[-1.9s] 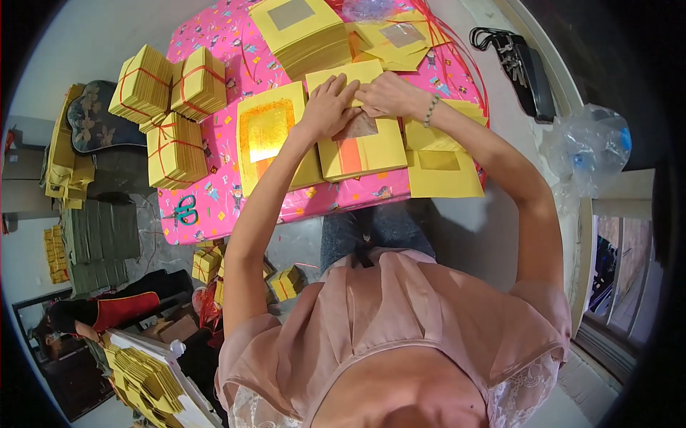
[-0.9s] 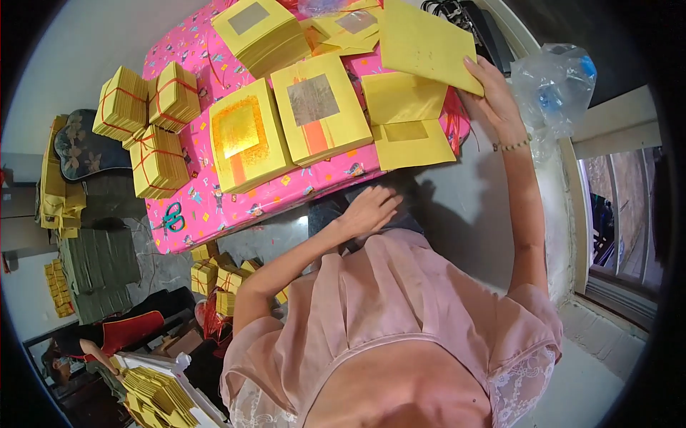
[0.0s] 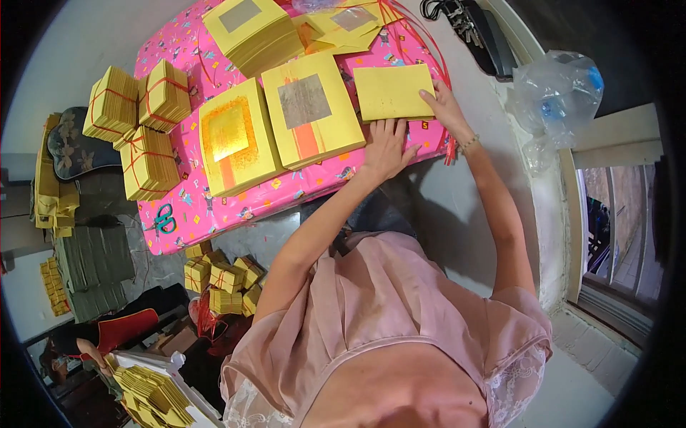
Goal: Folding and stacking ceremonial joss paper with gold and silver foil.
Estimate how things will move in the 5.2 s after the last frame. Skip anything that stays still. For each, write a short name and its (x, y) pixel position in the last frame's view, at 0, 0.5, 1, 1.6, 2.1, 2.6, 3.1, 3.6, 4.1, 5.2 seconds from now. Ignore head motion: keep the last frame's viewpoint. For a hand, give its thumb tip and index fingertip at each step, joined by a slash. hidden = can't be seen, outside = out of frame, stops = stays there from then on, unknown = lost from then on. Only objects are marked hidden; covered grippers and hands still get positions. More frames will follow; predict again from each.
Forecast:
yellow joss paper sheaf with silver foil: (311, 106) (311, 106) (311, 106) (311, 106) (311, 106) (311, 106) (303, 107) (302, 107) (302, 106) (301, 83)
left hand: (418, 145)/(403, 113) (414, 155)/(398, 121) (413, 148)/(396, 115) (420, 154)/(399, 118) (413, 159)/(402, 122) (320, 158)/(315, 141) (309, 158)/(306, 144) (306, 154)/(306, 145) (305, 152)/(306, 145) (298, 99)/(294, 77)
right hand: (419, 91)/(419, 83) (415, 95)/(422, 86) (415, 98)/(423, 85) (412, 111)/(417, 91) (413, 93)/(411, 78) (359, 144)/(355, 125) (356, 131)/(360, 126) (355, 128)/(361, 127) (353, 127)/(361, 126) (333, 73)/(335, 76)

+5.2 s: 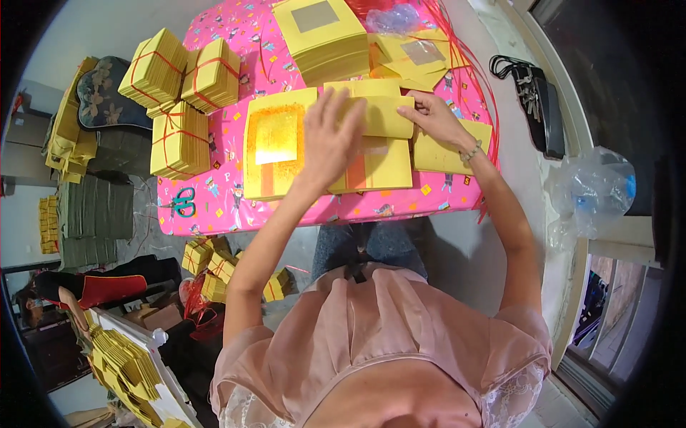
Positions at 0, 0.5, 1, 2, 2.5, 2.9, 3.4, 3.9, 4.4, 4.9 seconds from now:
yellow joss paper sheaf with silver foil: (370, 111) (365, 103) (364, 105) (364, 107) (362, 105) (363, 100) (369, 65) (482, 100) (444, 143) (445, 143)
left hand: (360, 126)/(363, 102) (390, 138)/(382, 99) (389, 137)/(380, 101) (389, 144)/(378, 105) (380, 145)/(363, 99) (375, 133)/(365, 96) (348, 88)/(363, 59) (444, 208)/(460, 181) (454, 201)/(450, 166) (448, 202)/(452, 170)
right hand: (399, 108)/(399, 111) (386, 88)/(403, 94) (386, 88)/(403, 93) (380, 130)/(389, 126) (379, 131)/(388, 124) (377, 128)/(381, 112) (399, 63)/(416, 57) (516, 126)/(514, 108) (466, 146)/(473, 136) (467, 147)/(476, 137)

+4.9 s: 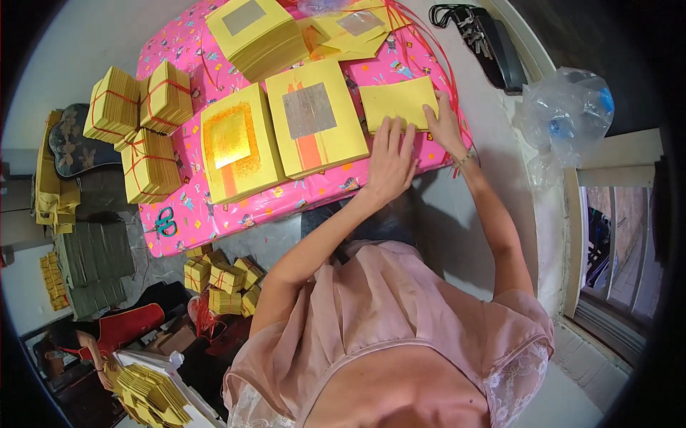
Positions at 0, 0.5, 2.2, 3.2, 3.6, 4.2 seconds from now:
yellow joss paper sheaf with silver foil: (315, 117) (315, 117) (302, 122) (301, 120) (295, 112) (300, 82)
left hand: (415, 163)/(411, 129) (416, 159)/(403, 126) (315, 168)/(310, 147) (311, 167)/(305, 153) (302, 147)/(299, 143) (336, 119)/(326, 83)
right hand: (425, 105)/(433, 92) (424, 106)/(433, 90) (363, 152)/(366, 140) (357, 136)/(368, 135) (360, 140)/(364, 132) (335, 65)/(346, 69)

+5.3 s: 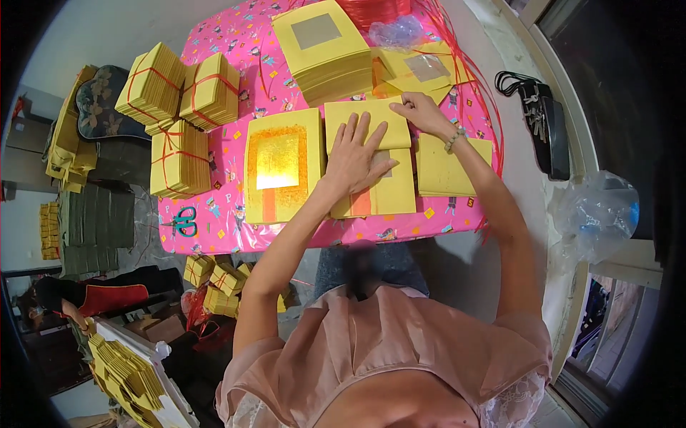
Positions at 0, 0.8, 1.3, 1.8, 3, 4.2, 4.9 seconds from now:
yellow joss paper sheaf with silver foil: (368, 124) (367, 126) (365, 126) (365, 122) (452, 162) (447, 163) (453, 165)
left hand: (393, 162)/(383, 123) (392, 162)/(382, 122) (386, 163)/(372, 117) (379, 154)/(368, 114) (452, 201)/(466, 178) (460, 208)/(463, 177) (361, 210)/(362, 188)
right hand: (391, 106)/(411, 112) (389, 139)/(381, 137) (389, 150)/(394, 145) (384, 142)/(389, 132) (472, 163)/(476, 153) (475, 161)/(483, 149) (403, 210)/(403, 191)

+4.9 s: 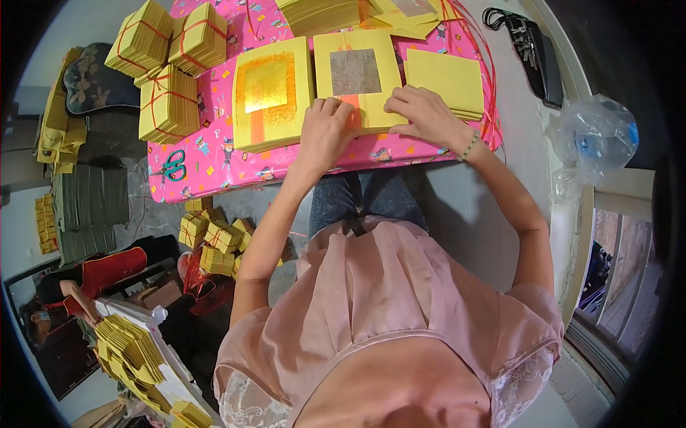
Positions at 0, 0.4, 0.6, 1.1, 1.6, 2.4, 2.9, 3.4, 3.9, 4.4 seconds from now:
yellow joss paper sheaf with silver foil: (358, 80) (355, 77) (355, 76) (355, 76) (356, 76) (357, 43) (355, 42) stops
left hand: (352, 132)/(352, 108) (344, 130)/(343, 116) (344, 127)/(343, 116) (345, 124)/(342, 117) (345, 124)/(342, 118) (375, 94)/(375, 60) (386, 90)/(374, 52) stops
right hand: (395, 130)/(393, 110) (394, 117)/(401, 112) (393, 115)/(401, 113) (395, 113)/(400, 111) (394, 113)/(401, 111) (389, 36)/(395, 36) (377, 33)/(385, 34) (374, 33)/(384, 34) (373, 33)/(385, 35) (376, 71)/(375, 66)

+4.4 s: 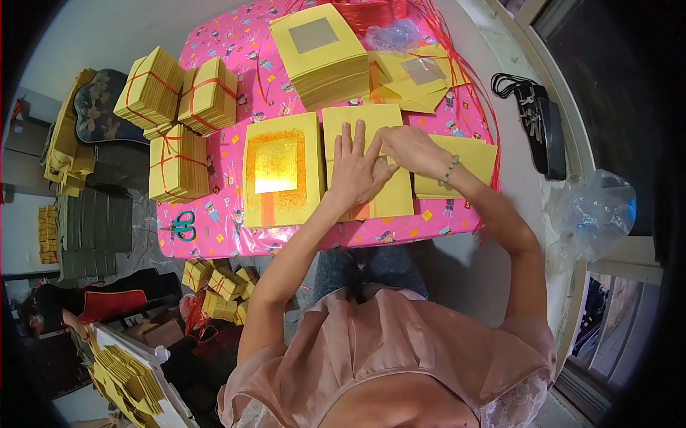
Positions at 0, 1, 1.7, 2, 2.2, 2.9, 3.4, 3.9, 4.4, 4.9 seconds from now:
yellow joss paper sheaf with silver foil: (364, 131) (363, 131) (388, 97) (453, 151) (452, 162) (446, 160) (445, 164) (444, 164) (449, 158) (449, 170)
left hand: (394, 168)/(379, 130) (383, 171)/(355, 130) (355, 123)/(360, 92) (430, 171)/(447, 143) (442, 184)/(457, 159) (437, 184)/(446, 158) (440, 191)/(445, 160) (443, 196)/(443, 159) (425, 241)/(430, 204) (414, 223)/(416, 187)
right hand: (385, 151)/(384, 144) (382, 152)/(384, 134) (418, 91)/(438, 65) (480, 148)/(482, 126) (481, 166)/(489, 142) (468, 166)/(480, 148) (467, 169)/(481, 148) (455, 175)/(464, 150) (468, 161)/(473, 140) (427, 177)/(426, 149)

